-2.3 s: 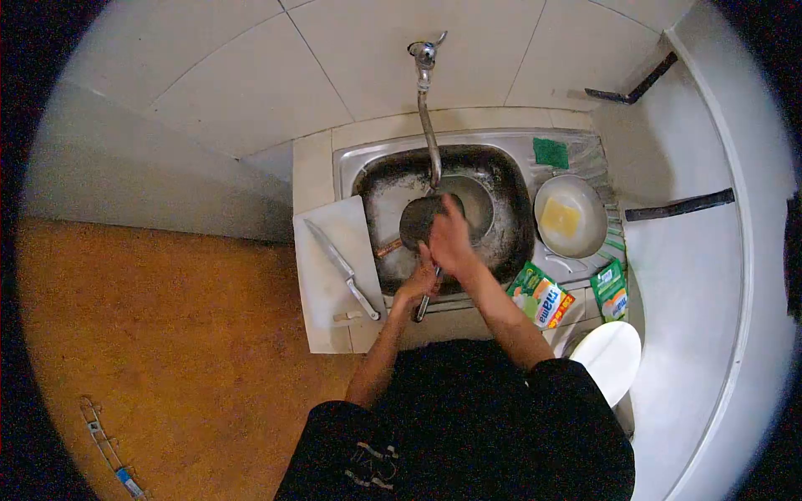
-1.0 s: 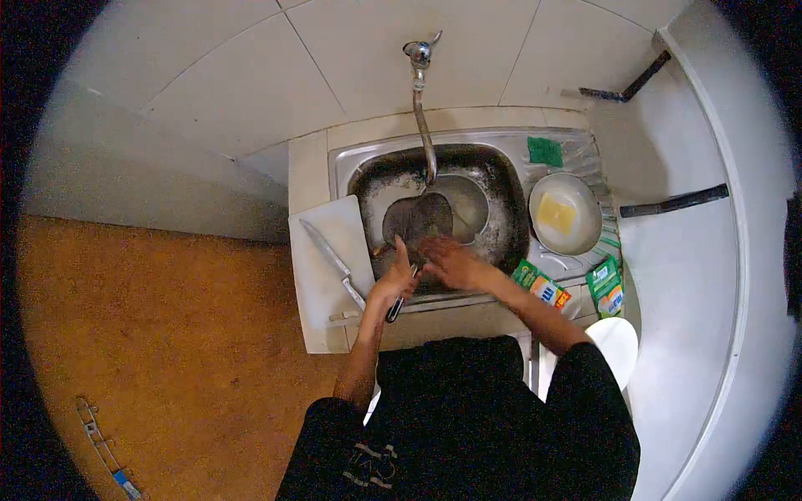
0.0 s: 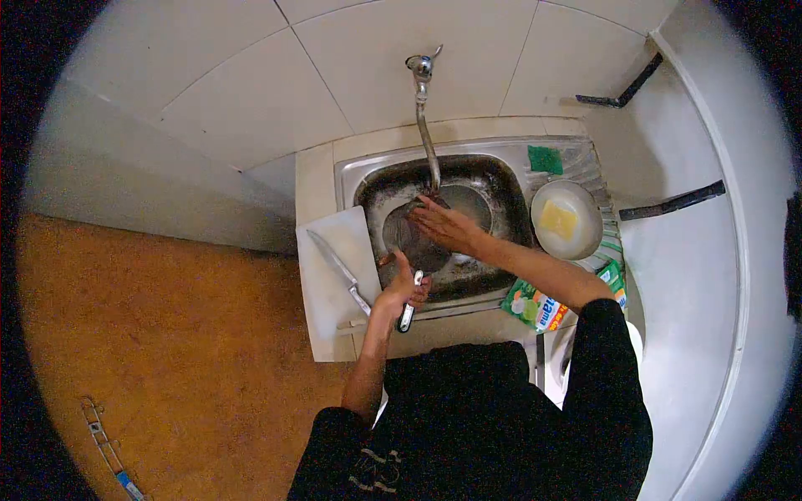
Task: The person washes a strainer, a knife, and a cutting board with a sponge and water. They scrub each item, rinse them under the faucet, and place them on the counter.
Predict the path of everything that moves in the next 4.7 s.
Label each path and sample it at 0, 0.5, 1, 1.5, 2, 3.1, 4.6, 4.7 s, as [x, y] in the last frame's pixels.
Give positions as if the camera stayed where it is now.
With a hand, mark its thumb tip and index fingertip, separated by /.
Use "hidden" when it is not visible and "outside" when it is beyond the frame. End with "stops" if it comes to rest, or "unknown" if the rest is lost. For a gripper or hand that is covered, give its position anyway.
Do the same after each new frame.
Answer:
metal mesh strainer with handle: [416, 237] [425, 233] [428, 243] [427, 231] [434, 239] [418, 223] [429, 208] [434, 207]
light green scouring sponge: hidden hidden hidden hidden [508, 231] [567, 238] stops
left hand: [398, 251]/[421, 285] [398, 253]/[424, 287] [409, 256]/[432, 290] [403, 251]/[423, 287] [402, 260]/[426, 288] [395, 235]/[420, 267] [404, 231]/[433, 262] [404, 227]/[435, 259]
right hand: [432, 239]/[412, 224] [439, 270]/[435, 260] [430, 232]/[423, 230] [420, 271]/[417, 262] [514, 235]/[513, 220] [409, 203]/[413, 194] [432, 222]/[439, 216] [454, 214]/[467, 214]

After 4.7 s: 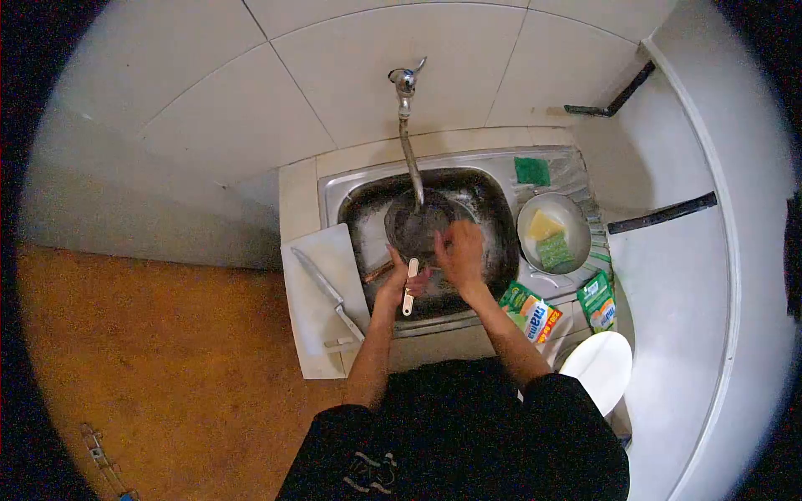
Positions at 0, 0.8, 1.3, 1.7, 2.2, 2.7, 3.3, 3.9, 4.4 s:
metal mesh strainer with handle: [419, 224] [450, 202] [452, 209] [453, 223] [446, 235] [425, 244] [397, 232] [391, 236] [447, 237]
left hand: [389, 245]/[421, 277] [409, 216]/[425, 221] [420, 209]/[414, 216] [423, 215]/[418, 214] [415, 232]/[411, 229] [392, 242]/[392, 240] [367, 235]/[365, 238] [368, 214]/[365, 220] [413, 231]/[413, 252]
right hand: [438, 233]/[452, 233] [444, 231]/[441, 237] [459, 232]/[458, 242] [463, 246]/[475, 255] [455, 265]/[470, 262] [446, 272]/[460, 269] [427, 227]/[441, 229] [419, 234]/[425, 247] [465, 255]/[481, 244]

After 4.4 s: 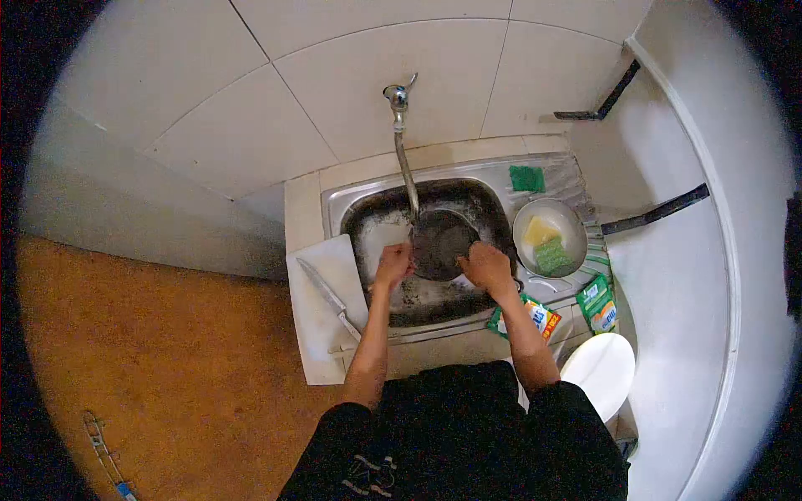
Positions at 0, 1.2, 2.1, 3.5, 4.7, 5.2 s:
metal mesh strainer with handle: [444, 244] [445, 231] [453, 225] [451, 224] [453, 230] [452, 247]
left hand: [411, 240]/[412, 260] [408, 221]/[419, 221] [422, 231]/[424, 235] [413, 226]/[419, 230] [418, 218]/[428, 224] [414, 237]/[430, 236]
right hand: [461, 261]/[477, 250] [466, 272]/[465, 255] [473, 265]/[472, 251] [466, 270]/[468, 248] [469, 278]/[471, 261] [458, 294]/[466, 282]

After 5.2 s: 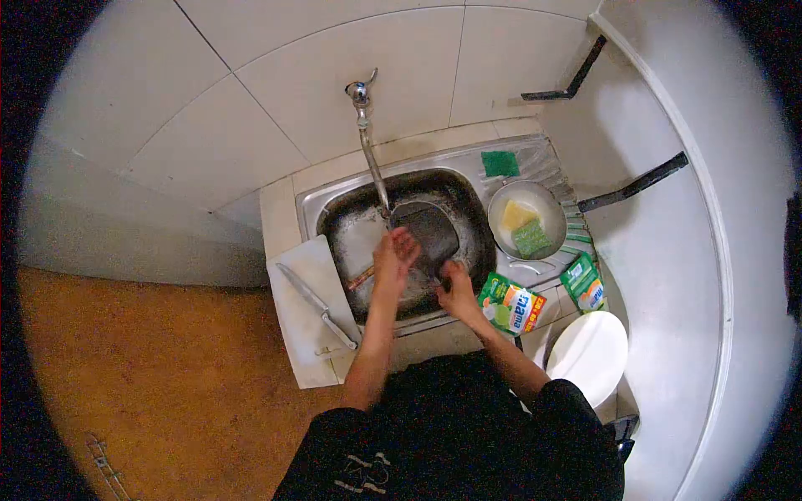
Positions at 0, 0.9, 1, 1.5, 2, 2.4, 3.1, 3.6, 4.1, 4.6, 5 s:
metal mesh strainer with handle: [427, 238] [436, 226] [438, 224] [434, 229] [423, 239] [408, 249] [411, 254] [427, 256] [420, 263] [421, 264] [403, 253]
light green scouring sponge: [530, 239] [530, 239] [530, 239] [530, 239] [530, 239] [526, 231] [535, 225] [461, 230] [415, 228] [421, 228] [516, 216]
left hand: [388, 231]/[404, 229] [397, 217]/[394, 227] [393, 224]/[392, 231] [400, 222]/[420, 230] [391, 230]/[418, 222] [374, 237]/[399, 229] [401, 250]/[406, 235] [420, 250]/[420, 241] [427, 257]/[431, 247] [423, 263]/[427, 249] [394, 247]/[399, 239]
right hand: [438, 284]/[445, 271] [446, 264]/[460, 264] [446, 267]/[457, 252] [455, 275]/[454, 261] [499, 247]/[508, 239] [526, 238]/[535, 230] [538, 224]/[541, 219] [459, 233]/[465, 221] [424, 237]/[421, 226] [421, 236]/[419, 225] [516, 217]/[525, 212]

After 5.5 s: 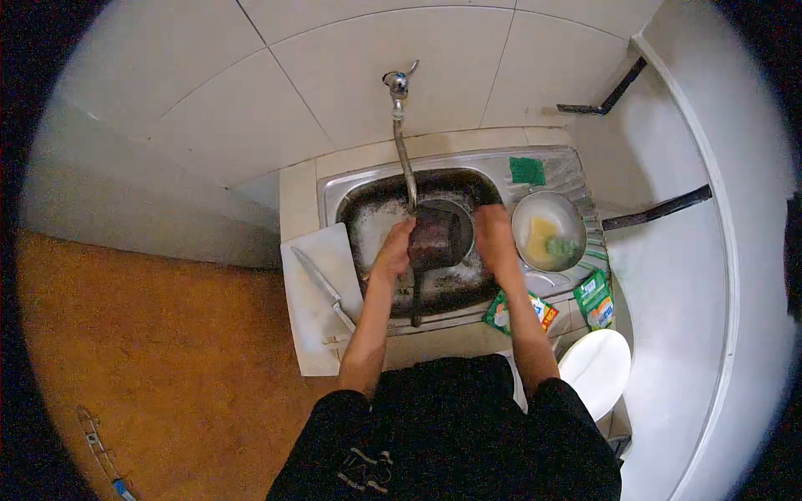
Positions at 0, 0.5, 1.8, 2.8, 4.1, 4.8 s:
metal mesh strainer with handle: [434, 239] [414, 252] [396, 234] [423, 205] [468, 217] [488, 238]
left hand: [416, 215]/[430, 220] [387, 225]/[401, 227] [370, 219]/[389, 213] [391, 198]/[402, 198] [397, 227]/[406, 241] [435, 260]/[438, 272]
right hand: [482, 223]/[482, 212] [399, 227]/[397, 216] [418, 197]/[423, 205] [454, 220]/[438, 222] [477, 260]/[476, 272] [482, 294]/[494, 292]

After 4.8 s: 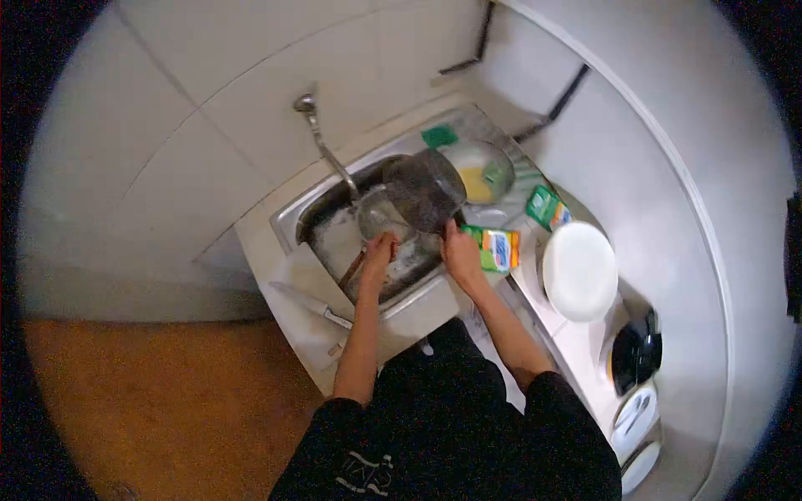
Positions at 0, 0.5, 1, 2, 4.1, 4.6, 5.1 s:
metal mesh strainer with handle: [425, 192] [571, 251] [661, 426] [639, 447] [651, 446] hidden hidden
steel kitchen knife: [315, 307] [315, 307] [315, 307] [315, 307] [315, 307] [318, 306] [335, 272]
left hand: [392, 234]/[399, 242] [514, 258]/[511, 269] [629, 419]/[619, 424] [621, 441]/[614, 443] [454, 299]/[453, 290] [322, 315]/[324, 321] [349, 292]/[347, 292]
right hand: [442, 239]/[451, 233] [555, 306]/[560, 306] [635, 444]/[630, 449] [624, 458]/[620, 462] [524, 302]/[519, 294] [340, 314]/[349, 307] [348, 300]/[355, 293]

